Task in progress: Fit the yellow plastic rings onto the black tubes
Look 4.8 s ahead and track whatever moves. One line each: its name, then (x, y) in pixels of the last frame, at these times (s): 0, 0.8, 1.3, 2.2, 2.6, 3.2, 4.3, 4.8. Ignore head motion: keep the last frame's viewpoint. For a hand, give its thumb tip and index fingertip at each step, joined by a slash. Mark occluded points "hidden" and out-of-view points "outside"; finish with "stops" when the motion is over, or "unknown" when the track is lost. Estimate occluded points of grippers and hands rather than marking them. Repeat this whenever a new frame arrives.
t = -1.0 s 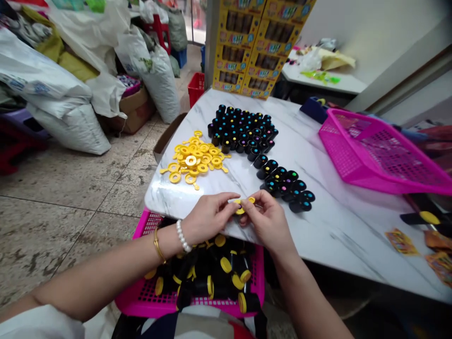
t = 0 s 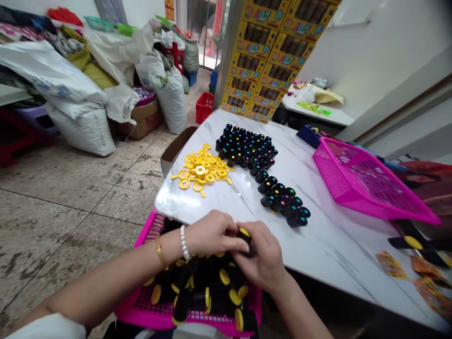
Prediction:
yellow plastic ring: hidden hidden (257, 230) (245, 218) (246, 217) (245, 220) hidden hidden
black tube: (267, 201) (267, 201) (268, 203) (239, 220) (242, 224) (238, 223) (220, 279) hidden
left hand: (249, 249)/(232, 247) (265, 238)/(267, 236) (269, 208)/(270, 198) (245, 227)/(244, 223) (247, 216)/(245, 221) (246, 227)/(247, 216) (214, 188)/(211, 181) (249, 212)/(264, 207)
right hand: (238, 249)/(236, 229) (262, 241)/(265, 225) (268, 229)/(264, 230) (246, 209)/(251, 214) (247, 212)/(250, 215) (247, 212)/(247, 215) (223, 289)/(222, 259) (273, 224)/(260, 214)

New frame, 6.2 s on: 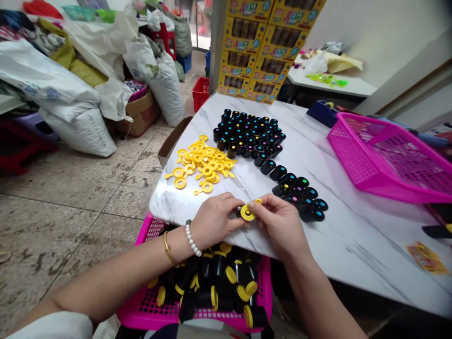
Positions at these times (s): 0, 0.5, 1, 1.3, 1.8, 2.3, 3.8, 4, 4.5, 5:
black tube: (239, 213) (243, 214) (238, 219) (239, 220) (233, 218) (234, 226) hidden hidden hidden hidden
yellow plastic ring: hidden hidden hidden hidden hidden hidden (274, 241) (280, 242) (259, 216) (253, 214)
black tube: hidden hidden hidden hidden hidden hidden (283, 188) (281, 188) (244, 211) (243, 213)
left hand: (248, 221)/(246, 211) (247, 207)/(244, 216) (252, 223)/(249, 218) (250, 223)/(253, 211) (249, 225)/(248, 213) (247, 227)/(249, 220) (277, 196)/(280, 183) (279, 192)/(281, 182) (250, 220)/(253, 211) (252, 221)/(249, 219)
right hand: (249, 201)/(252, 208) (248, 202)/(254, 208) (248, 211)/(251, 195) (248, 214)/(251, 197) (245, 218)/(247, 207) (246, 217)/(254, 214) (274, 237)/(275, 237) (280, 237)/(282, 236) (264, 206)/(269, 214) (256, 200)/(260, 209)

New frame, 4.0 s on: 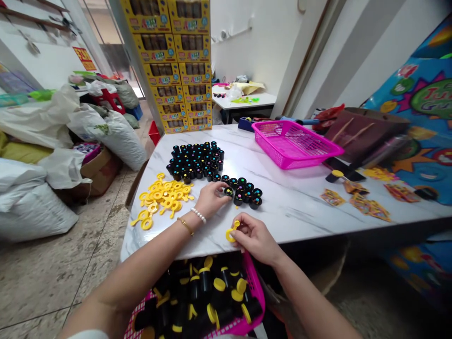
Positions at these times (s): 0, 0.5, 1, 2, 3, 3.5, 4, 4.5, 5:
yellow plastic ring: (231, 234) (214, 221) (215, 221) (215, 217) (210, 232) (227, 254) (223, 279) (217, 273) (217, 273)
black tube: (228, 193) (206, 223) (207, 225) (209, 223) (216, 245) (224, 269) (223, 293) (225, 279) (225, 279)
left hand: (228, 197)/(227, 188) (212, 228)/(214, 219) (214, 228)/(212, 228) (211, 224)/(214, 224) (209, 236)/(212, 242) (212, 255)/(208, 252) (178, 210)/(174, 209) (184, 211)/(182, 215) (226, 236)/(239, 227)
right hand: (230, 231)/(234, 229) (211, 213)/(220, 217) (207, 210)/(215, 216) (206, 214)/(215, 215) (209, 253)/(201, 234) (214, 278)/(211, 261) (215, 298)/(212, 274) (219, 247)/(211, 240) (232, 248)/(222, 238)

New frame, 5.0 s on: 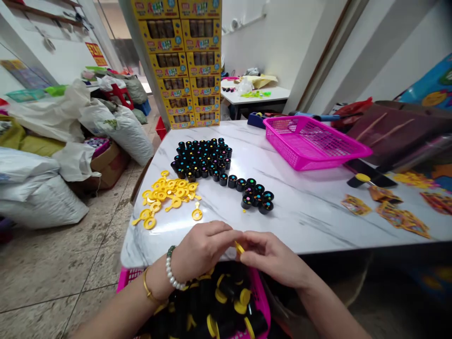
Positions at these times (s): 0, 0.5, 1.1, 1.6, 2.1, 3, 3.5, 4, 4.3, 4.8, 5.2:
yellow plastic ring: (239, 248) (256, 249) (250, 240) (224, 227) (222, 228) (227, 233) (224, 273) hidden hidden hidden hidden
black tube: (246, 202) (246, 202) (224, 226) (223, 231) (223, 231) (230, 237) (230, 287) hidden hidden hidden hidden
left hand: (232, 244)/(248, 236) (253, 218)/(245, 199) (229, 230)/(225, 218) (230, 236)/(227, 228) (228, 231)/(225, 228) (232, 242)/(229, 232) (230, 290)/(225, 297) (188, 201)/(187, 203) (188, 202)/(186, 205) (204, 221)/(207, 220) (220, 234)/(226, 223)
right hand: (240, 259)/(228, 245) (253, 244)/(252, 245) (248, 236)/(254, 235) (220, 220)/(230, 221) (221, 222)/(228, 217) (222, 231)/(224, 227) (228, 301)/(221, 272) (227, 311)/(218, 280) (232, 298)/(222, 286) (234, 242)/(225, 233) (220, 217)/(214, 216)

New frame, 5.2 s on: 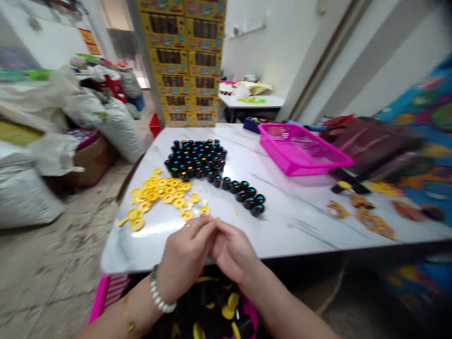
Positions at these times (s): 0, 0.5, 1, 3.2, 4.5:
yellow plastic ring: hidden hidden hidden (219, 286) (238, 253)
black tube: hidden hidden hidden (219, 182) (201, 234)
right hand: (213, 217)/(207, 216) (322, 206)/(311, 208) (355, 190)/(349, 192) (263, 316)/(249, 278) (239, 246)/(242, 250)

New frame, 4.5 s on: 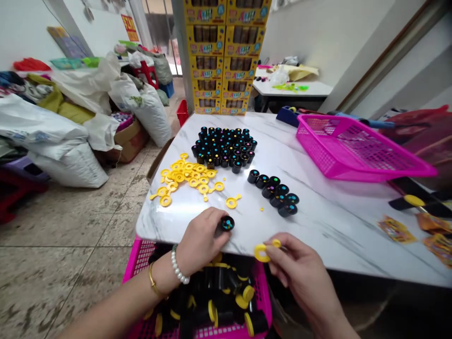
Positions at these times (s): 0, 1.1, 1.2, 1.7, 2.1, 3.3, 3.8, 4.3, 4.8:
yellow plastic ring: (262, 252) (228, 225) (230, 226) (229, 224) (229, 226) (206, 299) hidden hidden hidden
black tube: (226, 225) (216, 227) (217, 227) (218, 229) (216, 230) (204, 287) hidden hidden hidden
yellow plastic ring: hidden hidden hidden hidden hidden (167, 202) (256, 244) (295, 226) (260, 242)
black tube: (284, 211) (284, 211) (284, 211) (284, 211) (284, 211) (284, 211) (284, 211) (278, 213) (249, 239)
left hand: (225, 232)/(230, 221) (229, 233)/(230, 232) (228, 233)/(230, 232) (228, 219)/(229, 234) (235, 236)/(232, 228) (175, 203)/(172, 200) (252, 239)/(254, 238) (283, 222)/(281, 211) (253, 248)/(250, 240)
right hand: (264, 246)/(266, 250) (229, 215)/(238, 222) (229, 215)/(238, 221) (227, 216)/(236, 222) (231, 213)/(236, 222) (213, 313)/(212, 272) (257, 241)/(253, 233) (294, 217)/(288, 216) (262, 232)/(262, 234)

